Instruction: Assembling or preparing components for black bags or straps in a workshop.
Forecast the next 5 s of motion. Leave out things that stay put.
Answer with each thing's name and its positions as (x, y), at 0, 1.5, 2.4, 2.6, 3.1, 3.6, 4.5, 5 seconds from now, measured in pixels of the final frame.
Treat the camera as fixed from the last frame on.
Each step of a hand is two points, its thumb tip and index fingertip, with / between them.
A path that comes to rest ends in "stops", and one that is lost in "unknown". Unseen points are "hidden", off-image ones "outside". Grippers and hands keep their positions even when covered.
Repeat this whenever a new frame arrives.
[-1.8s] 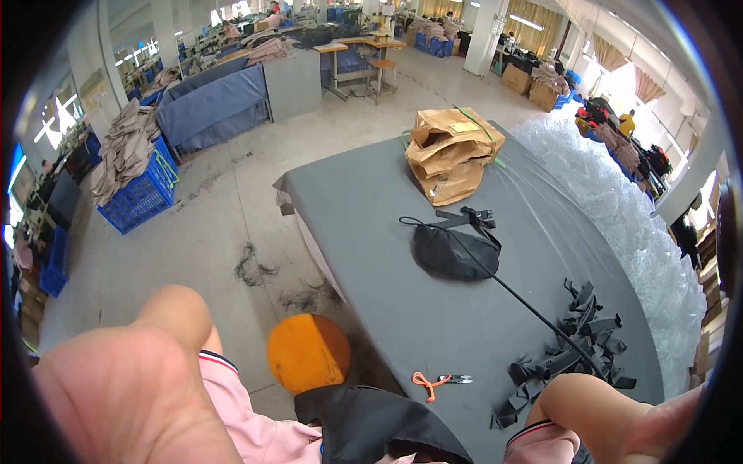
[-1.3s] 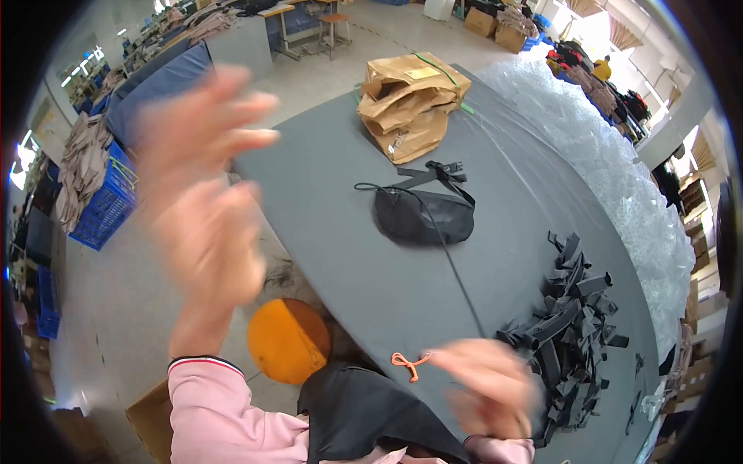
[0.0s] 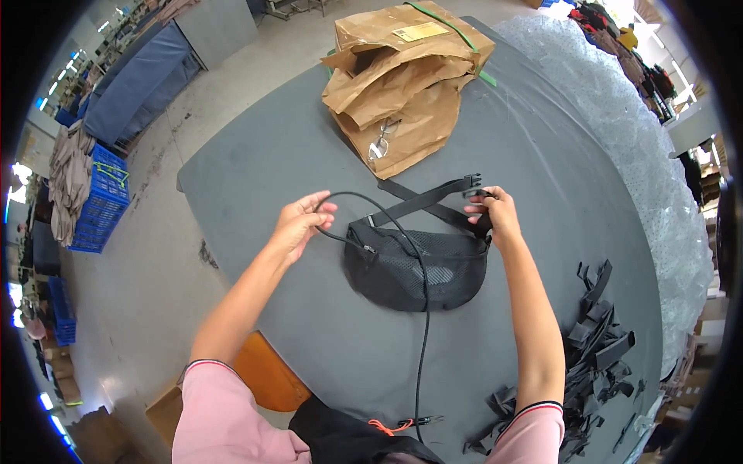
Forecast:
black waist bag: (416, 271) (476, 287) outside outside outside outside outside outside
left hand: (325, 217)/(328, 204) (410, 426)/(439, 436) outside (275, 453)/(278, 447) (221, 420)/(220, 416) (211, 394)/(213, 390) outside outside
right hand: (481, 193)/(476, 194) (671, 183)/(648, 188) unknown

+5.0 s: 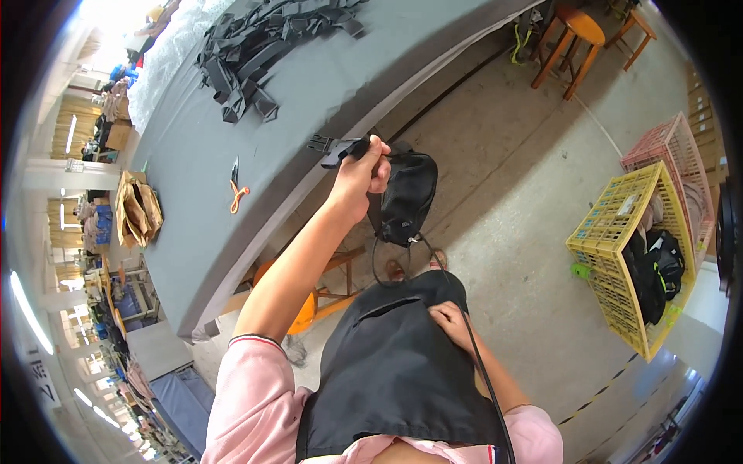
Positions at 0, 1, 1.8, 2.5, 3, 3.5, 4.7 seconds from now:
left hand: (379, 138)/(388, 155) (455, 272)/(454, 268) (409, 293)/(420, 262) (354, 361)/(360, 364) (345, 369)/(352, 372) (293, 343)/(306, 347) (307, 313)/(317, 292)
right hand: (439, 312)/(435, 309) (436, 295)/(420, 274) (490, 287)/(477, 279) (511, 302)/(508, 296) (517, 301)/(518, 301) (525, 308)/(527, 316) (431, 291)/(435, 277)

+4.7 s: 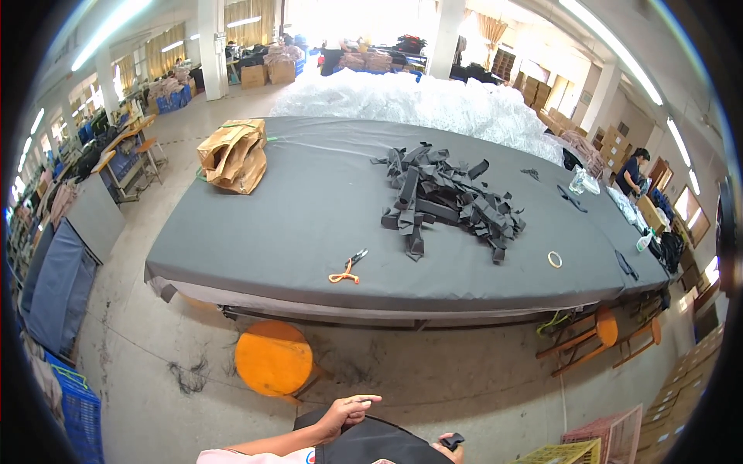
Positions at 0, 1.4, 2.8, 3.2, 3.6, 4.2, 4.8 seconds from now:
left hand: (368, 407)/(377, 399) (300, 366)/(316, 358) (359, 397)/(364, 398) (364, 385)/(365, 389) (389, 357)/(390, 360) (416, 348)/(414, 348) (407, 343)/(408, 340)
right hand: (437, 444)/(443, 438) (512, 431)/(497, 437) (368, 398)/(370, 408) (369, 386)/(373, 392) (392, 360)/(393, 364) (412, 350)/(410, 351) (411, 336)/(409, 340)

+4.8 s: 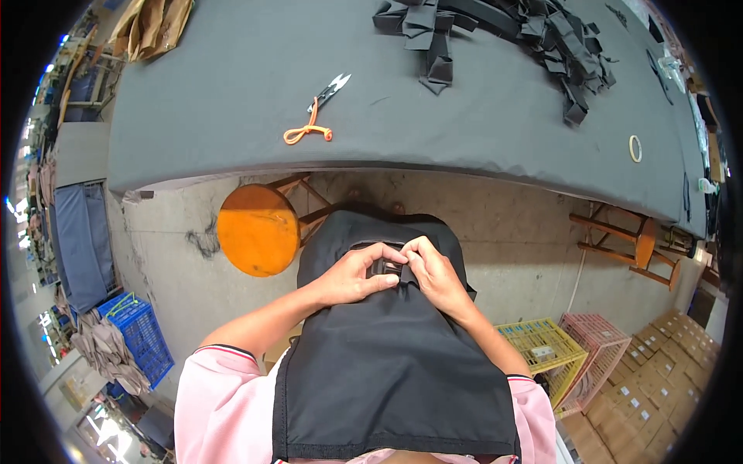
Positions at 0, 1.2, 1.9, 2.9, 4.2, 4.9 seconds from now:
thread snips with orange handle: (318, 107) (318, 107) (318, 107) (318, 107) (318, 107) (342, 65)
left hand: (397, 279)/(404, 261) (342, 272)/(362, 246) (319, 308)/(321, 270) (305, 310)/(309, 268) (313, 156)/(310, 141) (335, 79)/(334, 74)
right hand: (410, 253)/(407, 254) (420, 289)/(425, 264) (455, 274)/(454, 261) (486, 330)/(474, 333) (348, 121)/(348, 117) (327, 66)/(319, 73)

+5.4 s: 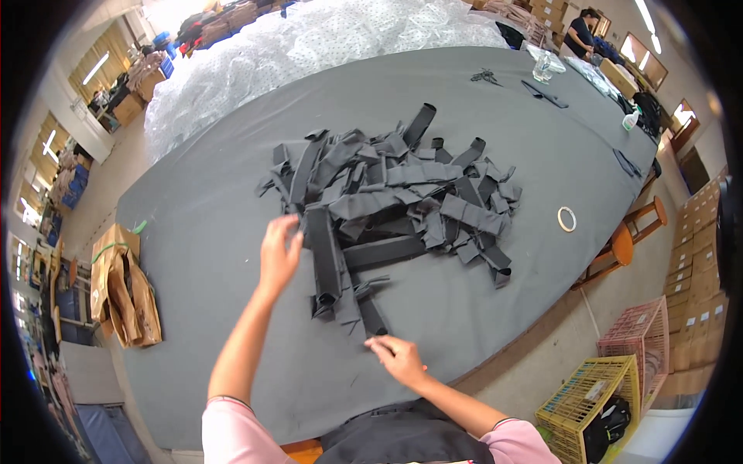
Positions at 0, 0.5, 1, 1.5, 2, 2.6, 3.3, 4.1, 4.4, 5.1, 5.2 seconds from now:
thread snips with orange handle: (327, 344) (344, 321) (342, 218) (398, 316) (328, 287) (321, 313) (355, 245) (290, 367) (318, 399) (329, 415) (317, 409)
pile of dark fabric strips: (389, 209) (390, 198) (257, 188) (335, 241) (328, 242) (349, 231) (277, 270) (229, 348) stops
dark fabric strip: hidden hidden hidden hidden (268, 179) (286, 162) hidden (250, 368) (288, 426) (271, 460) (271, 463)
dark fabric strip: hidden hidden hidden hidden (243, 195) (243, 195) (113, 324) (213, 395) (254, 397) (266, 406) (266, 406)
left hand: (298, 236)/(294, 221) (280, 147)/(268, 138) unknown
right hand: (374, 346)/(368, 345) (342, 311)/(332, 304) (359, 218)/(349, 213) (383, 312)/(383, 316) (328, 291)/(324, 279) (328, 310)/(306, 298) (355, 235)/(341, 230) (276, 363)/(272, 367) (307, 415)/(305, 394) (318, 411)/(312, 407) (315, 412)/(308, 403)

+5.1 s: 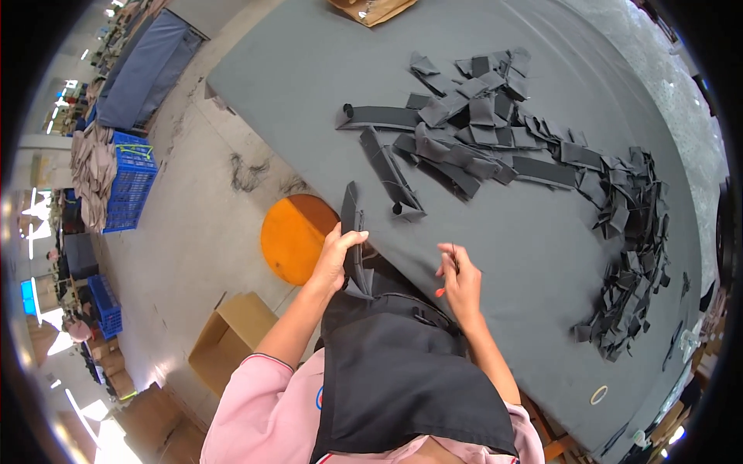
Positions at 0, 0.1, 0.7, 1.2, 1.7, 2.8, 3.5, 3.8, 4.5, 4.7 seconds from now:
thread snips with orange handle: (447, 274) (444, 254) (394, 238) (374, 235) (370, 233) (392, 207) (405, 213) (403, 169) (389, 166) (391, 169)
dark fabric strip: (353, 238) (346, 238) (326, 238) (318, 238) (309, 241) (323, 198) stops
dark fabric strip: (389, 174) (389, 174) (389, 174) (389, 174) (389, 174) (373, 192) (358, 221) stops
left hand: (367, 236)/(364, 224) (356, 235)/(353, 226) (321, 234)/(344, 227) (315, 235)/(339, 232) (306, 239)/(328, 231) (335, 191)/(348, 193) (353, 212)/(361, 210) (357, 213)/(366, 202) stops
right hand: (442, 258)/(442, 247) (435, 253)/(443, 240) (393, 247)/(397, 229) (371, 237)/(372, 227) (363, 234)/(366, 226) (378, 214)/(394, 192) (392, 217)/(402, 203) (408, 175)/(403, 162) (399, 171)/(388, 161) (402, 175)/(391, 165)

